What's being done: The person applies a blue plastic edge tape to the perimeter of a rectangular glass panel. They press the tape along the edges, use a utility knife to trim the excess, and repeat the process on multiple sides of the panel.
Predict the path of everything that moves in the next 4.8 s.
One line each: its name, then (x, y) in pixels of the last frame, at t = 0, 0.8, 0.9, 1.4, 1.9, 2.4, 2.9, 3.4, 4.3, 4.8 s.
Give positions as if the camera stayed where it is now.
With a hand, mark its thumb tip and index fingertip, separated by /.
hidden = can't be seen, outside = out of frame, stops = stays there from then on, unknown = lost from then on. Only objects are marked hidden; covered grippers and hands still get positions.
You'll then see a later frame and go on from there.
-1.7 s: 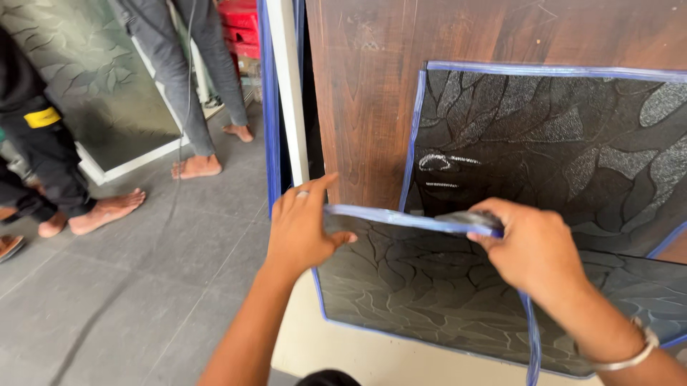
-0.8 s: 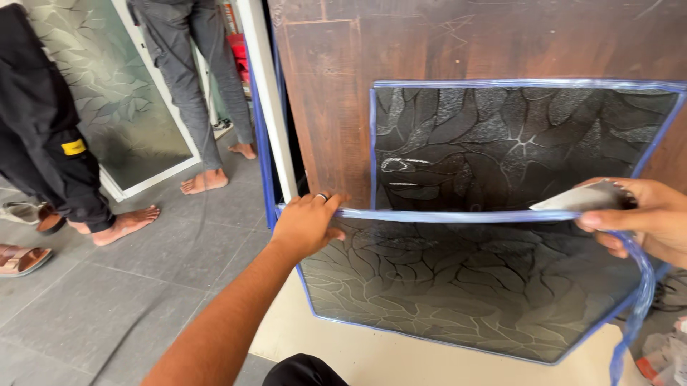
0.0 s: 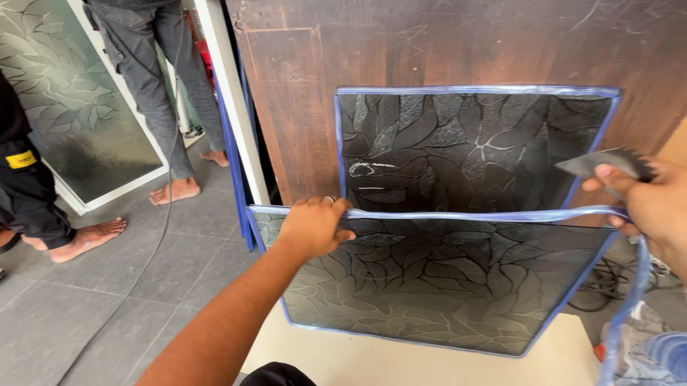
dark leaf-patterned glass panel: (419, 279) (413, 278) (414, 278) (421, 282) (429, 284) (408, 274) (404, 274) (409, 268) (409, 271) (403, 266)
serrated metal cutting blade: (606, 164) (620, 188) (623, 184) (633, 183) (642, 181) (653, 186) (633, 190) (646, 197) (618, 232) (621, 233)
blue plastic edge tape strip: (462, 217) (498, 221) (505, 223) (519, 221) (539, 221) (566, 227) (591, 228) (606, 225) (588, 226) (589, 224)
left hand: (355, 239)/(348, 204) (413, 249)/(401, 208) (423, 251)/(414, 206) (458, 255)/(448, 207) (491, 255)/(474, 222) (530, 254)/(520, 216) (574, 252)/(566, 217) (593, 228)/(587, 219) stops
right hand: (605, 170)/(597, 179) (622, 193)/(615, 197) (626, 190)/(617, 194) (644, 185)/(634, 189) (650, 185)/(638, 188) (658, 190)/(647, 192) (635, 193)/(628, 197) (662, 193)/(652, 197) (614, 250)/(628, 252) (615, 247)/(631, 250)

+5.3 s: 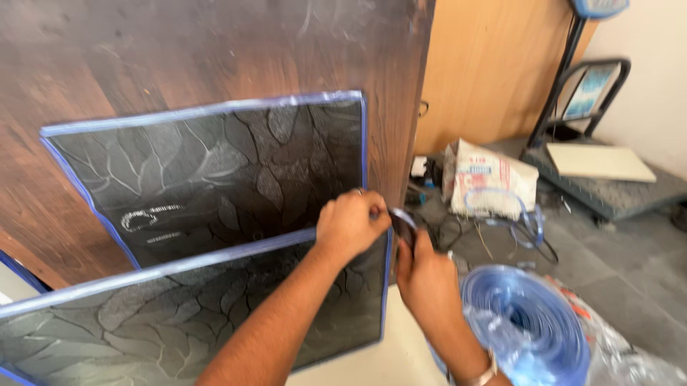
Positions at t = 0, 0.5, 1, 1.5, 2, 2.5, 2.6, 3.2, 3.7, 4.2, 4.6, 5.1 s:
serrated metal cutting blade: (404, 225) (397, 210) (400, 217) (404, 217) (401, 219) (396, 212) (400, 224) (401, 228) (419, 205) (400, 195) (439, 198) (397, 225)
left hand: (386, 217)/(380, 211) (386, 216)/(380, 211) (385, 214)/(381, 208) (383, 216)/(377, 210) (385, 215)/(380, 210) (383, 215)/(380, 209) (383, 215)/(380, 209) (384, 213)/(382, 210) (384, 209)/(382, 209) (388, 215)/(385, 210) (385, 207)/(386, 214) (387, 203)/(387, 213)
right hand: (398, 231)/(408, 226) (398, 228)/(408, 224) (396, 226)/(407, 223) (404, 230)/(413, 223) (399, 229)/(410, 222) (395, 227)/(407, 217) (393, 230)/(404, 217) (393, 234)/(405, 227) (397, 219)/(429, 197) (398, 213)/(413, 188) (438, 219)/(434, 220) (392, 242)/(394, 245)

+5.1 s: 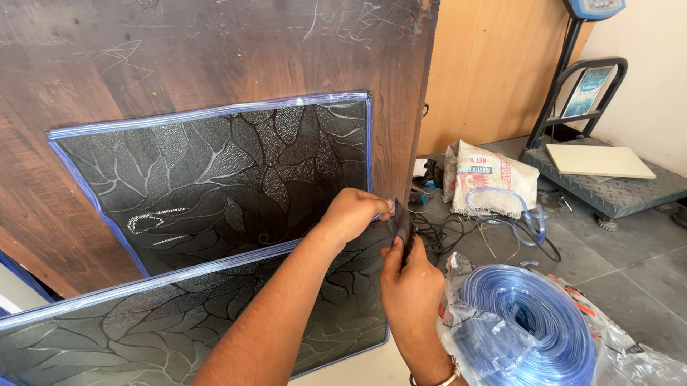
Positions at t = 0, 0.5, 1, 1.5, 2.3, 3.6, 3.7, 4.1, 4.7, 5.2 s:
dark leaf-patterned glass panel: (204, 327) (202, 330) (202, 330) (205, 328) (205, 333) (230, 311) (217, 322) (204, 327) (212, 323) (210, 329)
blue plastic edge tape strip: (388, 214) (389, 217) (389, 216) (394, 212) (393, 215) (404, 227) (399, 233) (384, 214) (383, 218) (389, 221)
left hand: (391, 203)/(391, 213) (392, 205)/(393, 213) (393, 205)/(392, 214) (394, 207)/(393, 215) (400, 207)/(403, 214) (404, 208)/(410, 209) (402, 209)/(409, 211) (386, 216)/(384, 211) (382, 248)/(379, 197) (371, 257)/(372, 221)
right hand: (397, 242)/(399, 245) (398, 235)/(401, 239) (395, 235)/(401, 236) (394, 231)/(401, 235) (397, 238)/(407, 236) (404, 179)/(409, 148) (399, 227)/(406, 201) (459, 222)/(457, 221) (386, 238)/(387, 219) (396, 254)/(398, 213)

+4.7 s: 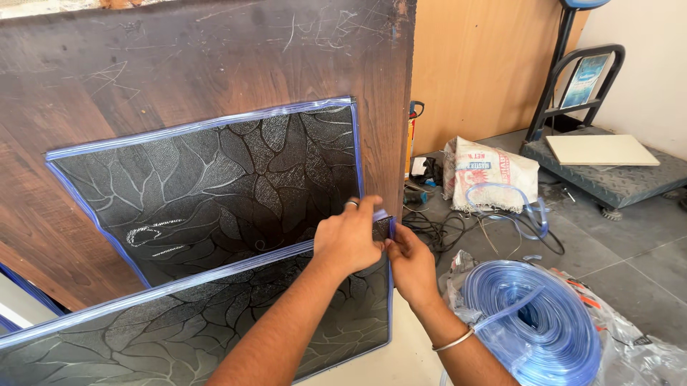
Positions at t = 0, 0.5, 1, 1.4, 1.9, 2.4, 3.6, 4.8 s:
dark leaf-patterned glass panel: (215, 327) (215, 332) (212, 336) (215, 340) (253, 326) (285, 196) (273, 241) (343, 309)
blue plastic edge tape strip: (380, 217) (386, 220) (391, 225) (396, 226) hidden hidden hidden hidden
clear plastic wrapping bag: (633, 354) (633, 354) (633, 354) (633, 354) (633, 354) (633, 354) hidden outside
left hand: (379, 246)/(374, 196) (370, 256)/(370, 221) (376, 244)/(371, 221) (384, 253)/(378, 221) (235, 303)/(216, 282) (136, 249)/(107, 249) (177, 299)/(131, 288) outside/(467, 351)
right hand: (384, 236)/(385, 218) (394, 252)/(395, 211) (384, 262)/(399, 212) (385, 259)/(396, 215) (356, 287)/(357, 267) (374, 140)/(383, 110) (264, 182)/(255, 136) outside/(658, 336)

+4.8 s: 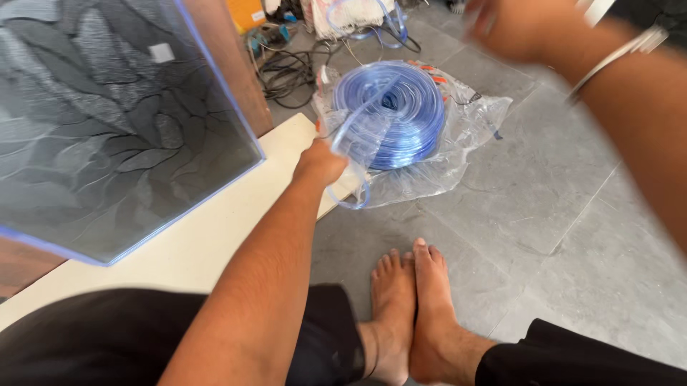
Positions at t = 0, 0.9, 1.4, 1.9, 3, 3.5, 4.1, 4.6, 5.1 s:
coil of blue plastic edge tape: (389, 110) (391, 115) (385, 117) (386, 117) (383, 115) (383, 115) (383, 115) (387, 134) (380, 113)
clear plastic wrapping bag: (456, 145) (427, 180) (410, 185) (432, 188) (439, 79) stops
left hand: (358, 150)/(327, 128) (452, 76)/(462, 55) (363, 110)/(362, 100) (320, 92)/(322, 110) (517, 322)/(506, 296) (436, 348)/(422, 333) (295, 227)/(285, 232) (355, 148)/(355, 130) (272, 177)/(258, 174)
right hand: (449, 75)/(450, 34) (468, 125)/(472, 121) (427, 123)/(429, 131) (452, 121)/(449, 125) (429, 261)/(440, 257) (537, 337)/(544, 337) (528, 157)/(537, 159) (436, 128)/(442, 125) (404, 90)/(405, 95)

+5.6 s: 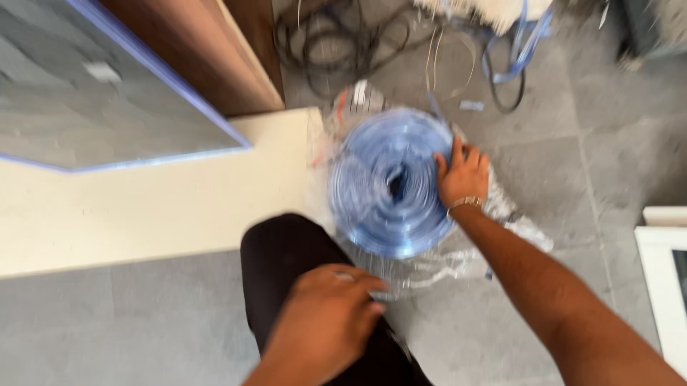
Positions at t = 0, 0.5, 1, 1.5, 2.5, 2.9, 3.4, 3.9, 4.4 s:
clear plastic wrapping bag: (440, 268) (440, 268) (440, 268) (440, 268) (384, 273) (399, 288) (411, 292) (403, 284) (421, 277)
left hand: (368, 310)/(371, 290) (362, 367)/(374, 343) (383, 353)/(339, 358) (370, 334)/(367, 315) (345, 170)/(327, 146) (337, 155)/(325, 143) (327, 140)/(348, 137) (374, 186)/(385, 176) (371, 185)/(383, 176)
right hand: (433, 148)/(456, 126) (429, 147)/(455, 127) (427, 145)/(454, 126) (428, 146)/(454, 128) (481, 146)/(488, 136) (442, 231)/(463, 211) (487, 235)/(519, 222) (458, 245)/(458, 236) (494, 216)/(522, 207)

